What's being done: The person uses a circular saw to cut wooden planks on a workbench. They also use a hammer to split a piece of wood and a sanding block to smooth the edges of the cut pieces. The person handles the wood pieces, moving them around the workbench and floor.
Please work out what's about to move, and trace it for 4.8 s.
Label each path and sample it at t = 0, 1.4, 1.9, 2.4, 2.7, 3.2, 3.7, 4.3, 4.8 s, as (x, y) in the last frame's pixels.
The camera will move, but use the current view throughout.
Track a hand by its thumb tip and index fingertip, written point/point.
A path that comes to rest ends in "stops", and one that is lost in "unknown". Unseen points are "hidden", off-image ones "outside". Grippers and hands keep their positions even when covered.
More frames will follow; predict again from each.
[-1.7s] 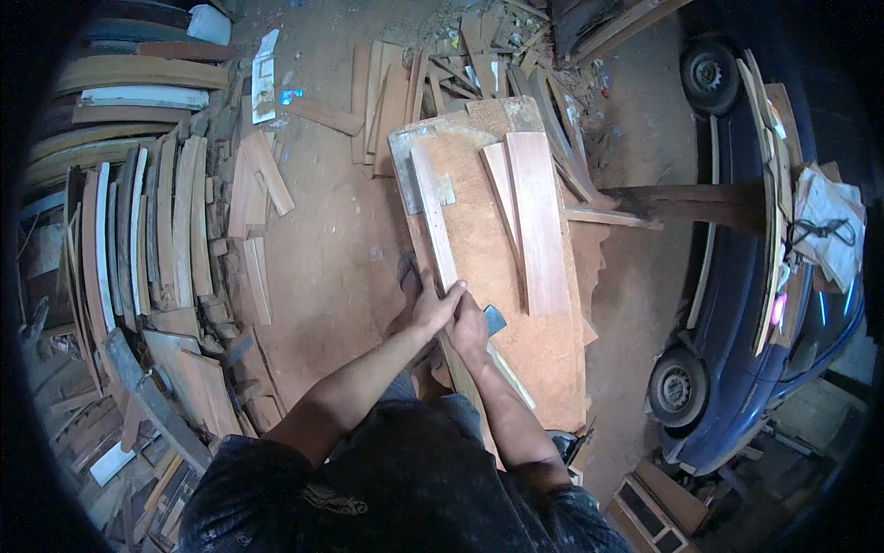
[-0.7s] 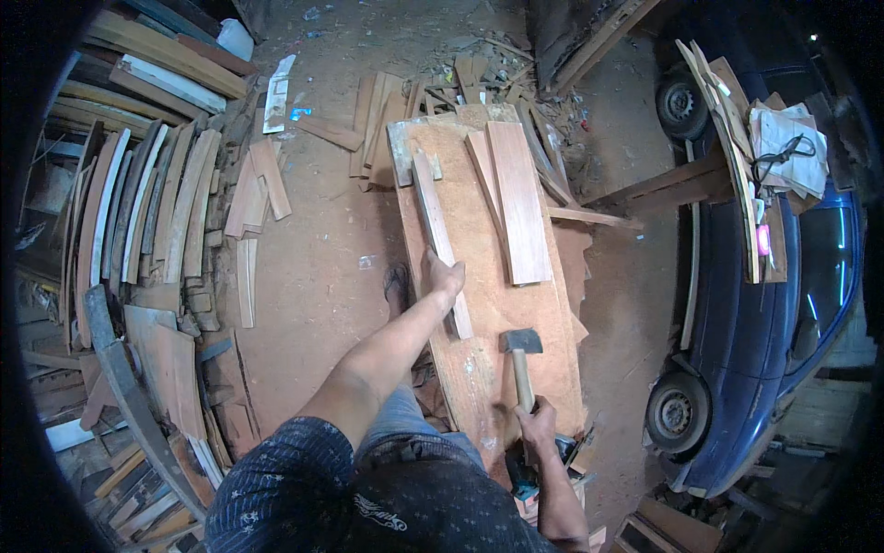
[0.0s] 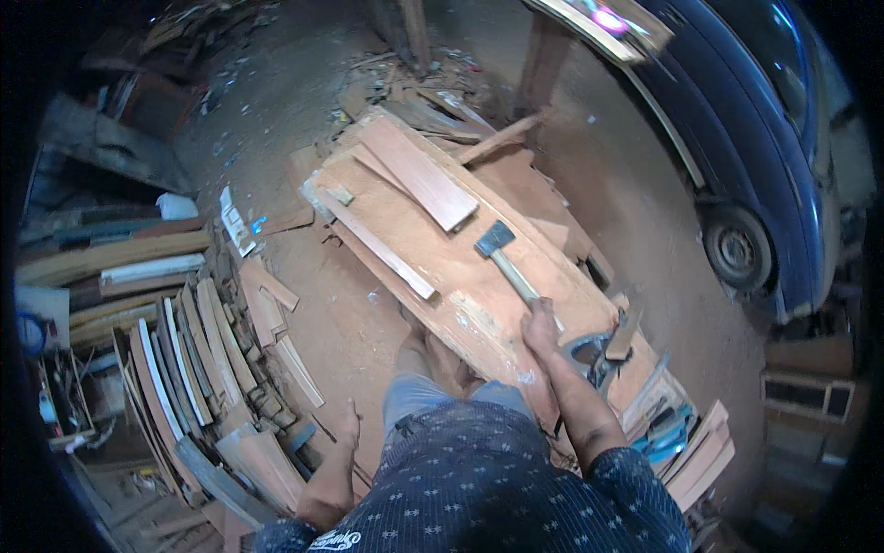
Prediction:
teal circular saw: (597, 359) (591, 371) (626, 383) (467, 403) (434, 381) (416, 352) (412, 343) (398, 335) (387, 327)
left hand: (350, 400)/(353, 410) (357, 507)/(362, 514) (349, 461)/(364, 455) (457, 345)/(450, 362) (446, 350)/(446, 344) (431, 326)/(429, 320) (426, 315)/(422, 312) (415, 306)/(412, 298) (406, 299)/(405, 294)
right hand: (527, 315)/(531, 302) (555, 380)/(562, 372) (602, 381)/(615, 375) (511, 430)/(524, 410) (469, 421)/(479, 401) (450, 381)/(461, 372) (452, 365)/(460, 357) (436, 354)/(443, 346) (422, 346)/(430, 336)

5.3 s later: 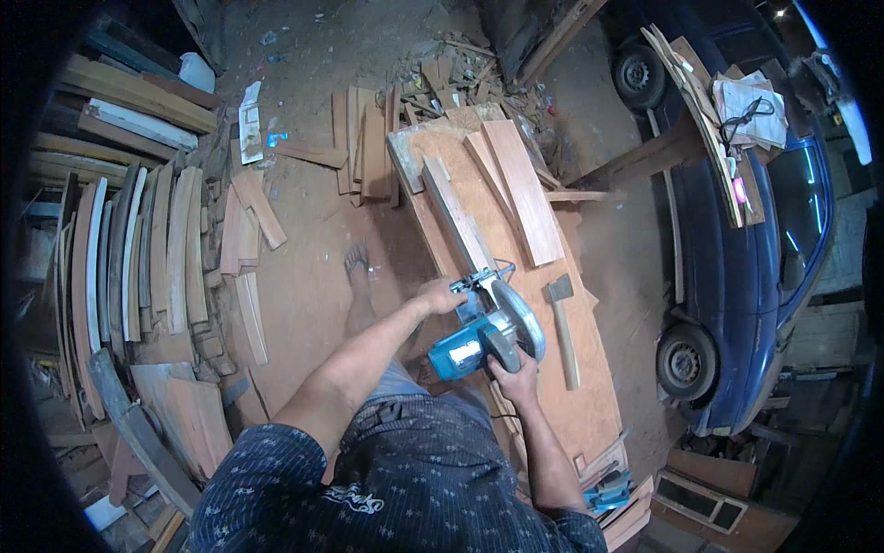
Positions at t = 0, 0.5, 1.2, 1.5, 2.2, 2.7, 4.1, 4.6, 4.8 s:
teal circular saw: (489, 328) (482, 312) (470, 288) (462, 274) (443, 246) (432, 231) (398, 164) (529, 280) (577, 391)
wooden plank with a knot: (457, 231) (457, 231) (457, 231) (457, 231) (457, 231) (457, 231) (457, 231) (457, 231) (439, 245)
left hand: (466, 300)/(456, 297) (460, 285)/(450, 280) (446, 260)/(437, 262) (436, 247)/(426, 248) (420, 221)/(411, 222) (409, 206)/(400, 206) (380, 141)/(374, 146) (467, 232)/(462, 225) (488, 317)/(504, 288)
right hand: (491, 359)/(498, 349) (484, 347)/(491, 336) (466, 322)/(475, 309) (455, 310)/(464, 297) (434, 275)/(445, 265) (419, 256)/(432, 245) (380, 164)/(394, 163) (507, 324)/(522, 305) (549, 417)/(562, 403)

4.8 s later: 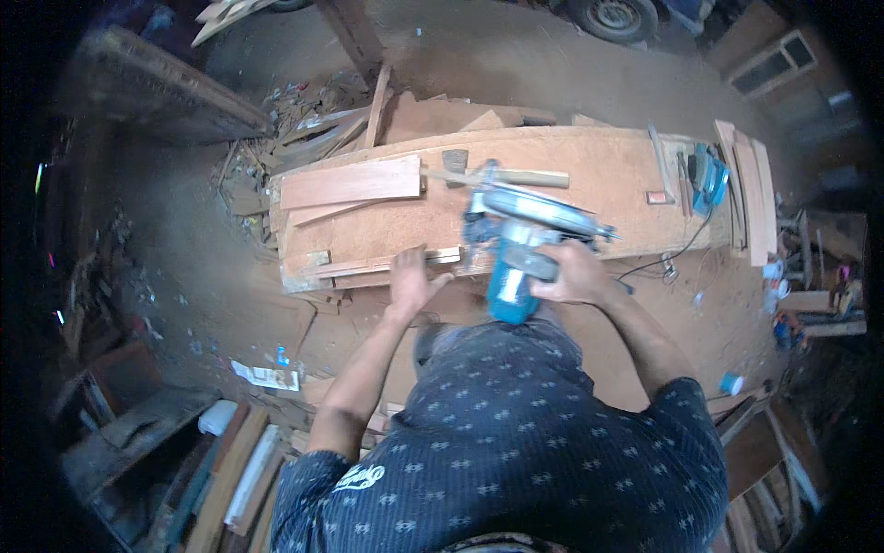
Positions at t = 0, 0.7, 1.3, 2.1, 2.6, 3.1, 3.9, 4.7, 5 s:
teal circular saw: (528, 242) (661, 252) (646, 255) (525, 256) (513, 257) (501, 253) (469, 260) (425, 273) (410, 278)
wooden plank with a knot: (387, 267) (449, 214) (450, 254) (383, 253) stops
left hand: (445, 271)/(425, 246) (448, 241)/(444, 196) (394, 271)/(390, 258) (427, 265)/(427, 267) (478, 258)/(468, 266) (464, 261)/(453, 269) (436, 268)/(431, 273) (393, 282)/(393, 286) (375, 286)/(375, 289)
right hand: (536, 287)/(534, 260) (678, 275)/(677, 262) (671, 281)/(669, 264) (540, 282)/(545, 269) (530, 273)/(532, 259) (517, 270)/(518, 257) (482, 281)/(484, 259) (433, 299)/(438, 284) (408, 305)/(414, 288)

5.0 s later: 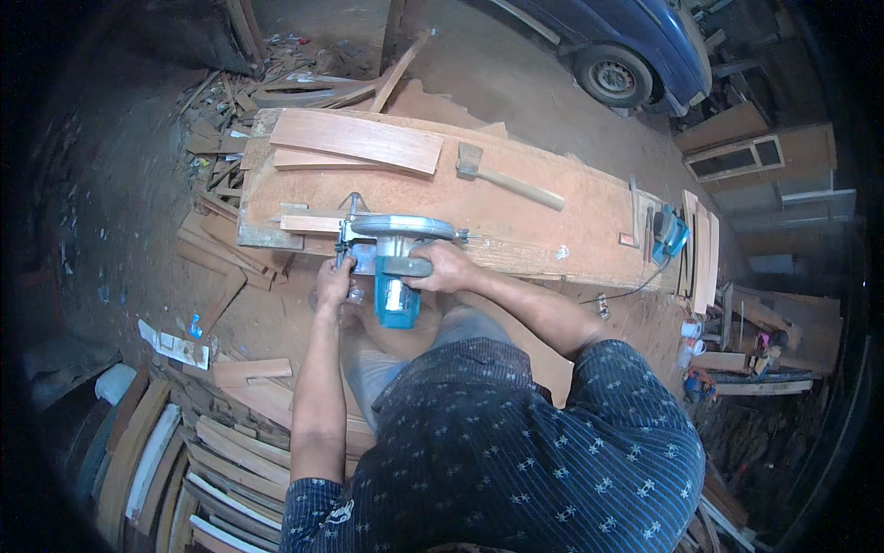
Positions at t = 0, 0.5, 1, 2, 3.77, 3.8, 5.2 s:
teal circular saw: (401, 257) (362, 255) (335, 254) (325, 236) (607, 221) stops
wooden plank with a knot: (331, 227) (331, 227) (331, 227) (331, 227) (363, 254) (361, 256) (378, 305)
thin wooden offcut slat: hidden hidden hidden hidden (339, 301) (336, 305) (223, 333)
left hand: (352, 258)/(346, 263) (324, 256)/(326, 266) (302, 255)/(300, 260) (280, 251)/(282, 247) (326, 368)/(325, 358) (323, 376)/(320, 367) (263, 366)/(279, 354)
right hand: (407, 284)/(413, 267) (374, 282)/(381, 267) (342, 281)/(351, 268) (346, 271)/(356, 243) (400, 318)/(386, 328) (397, 324)/(381, 333) (433, 372)/(415, 353)

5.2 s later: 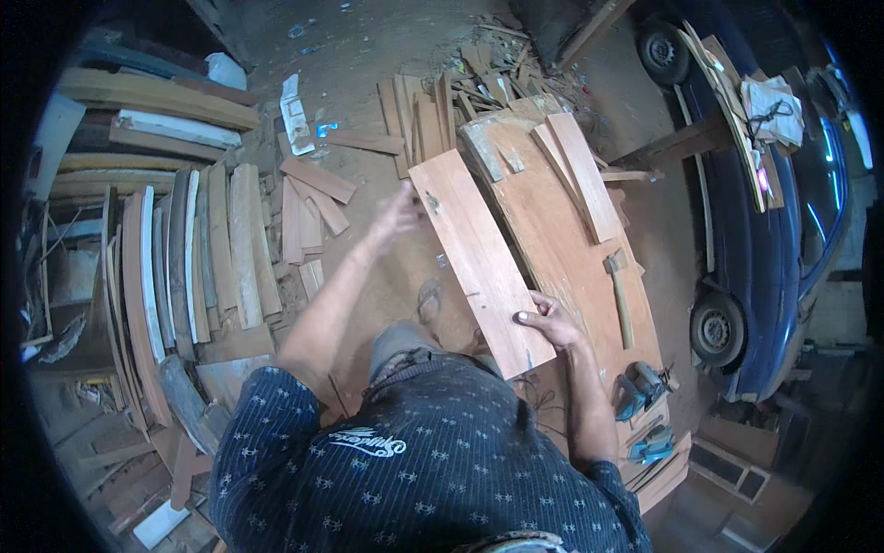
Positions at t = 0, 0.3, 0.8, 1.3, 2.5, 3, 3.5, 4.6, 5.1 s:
wooden plank with a knot: (481, 264) (478, 265) (517, 268) (576, 323) (665, 492) (666, 478) stops
pinkish wooden plank: (586, 176) (586, 176) (586, 176) (586, 176) (586, 176) (586, 176) (586, 176) (571, 195) (532, 225)
left hand: (409, 188)/(414, 201) (444, 213)/(445, 221) (494, 219)/(498, 216) (521, 285)/(512, 293) outside (745, 520)/(754, 511) (585, 320)/(575, 309) (469, 271)/(461, 273) (457, 291)/(449, 293)
right hand: (516, 317)/(510, 300) (504, 325)/(532, 286) (525, 355)/(546, 322) (604, 377)/(578, 355) (655, 494)/(662, 501) (653, 416)/(660, 406) (599, 296)/(613, 270) (587, 250)/(588, 238) (560, 274)/(563, 263)

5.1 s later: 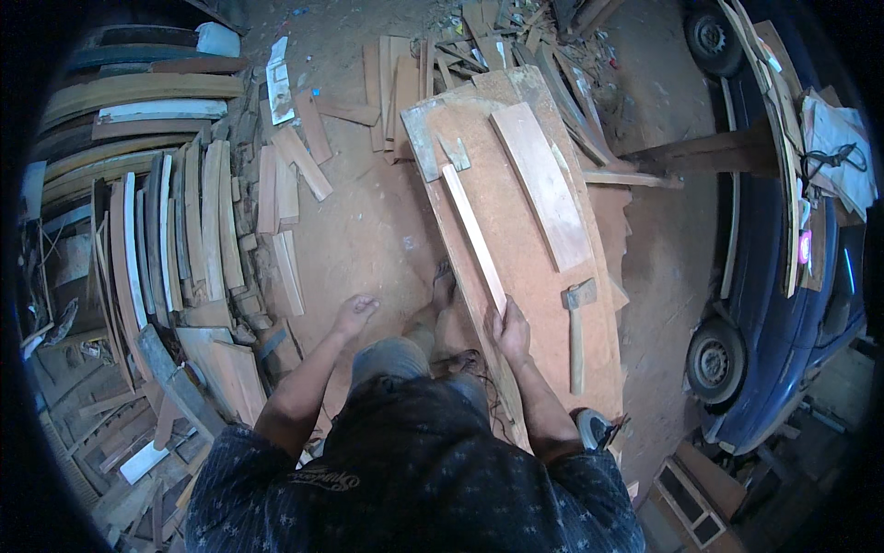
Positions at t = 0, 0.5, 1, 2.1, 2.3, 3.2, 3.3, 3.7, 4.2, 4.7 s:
teal circular saw: (597, 430) (597, 430) (579, 434) (511, 420) (507, 399) (500, 373) (499, 371) (496, 365) (491, 360) (487, 357)
pinkish wooden plank: (474, 242) (477, 224) stops
left hand: (378, 303)/(374, 301) (365, 303)/(366, 300) (351, 322)/(346, 324) (502, 363)/(491, 356) (499, 354)/(486, 339) (486, 323)/(474, 314) (485, 321)/(474, 313) (482, 320)/(470, 312) (478, 308)/(466, 306) (472, 305)/(462, 303)
right hand: (495, 309)/(505, 294) (522, 364)/(536, 356) (553, 413)/(554, 410) (495, 443)/(506, 432) (489, 427)/(505, 414) (489, 400)/(503, 392) (490, 397)/(504, 389) (487, 391)/(500, 384) (480, 385)/(495, 377) (474, 381)/(488, 372)

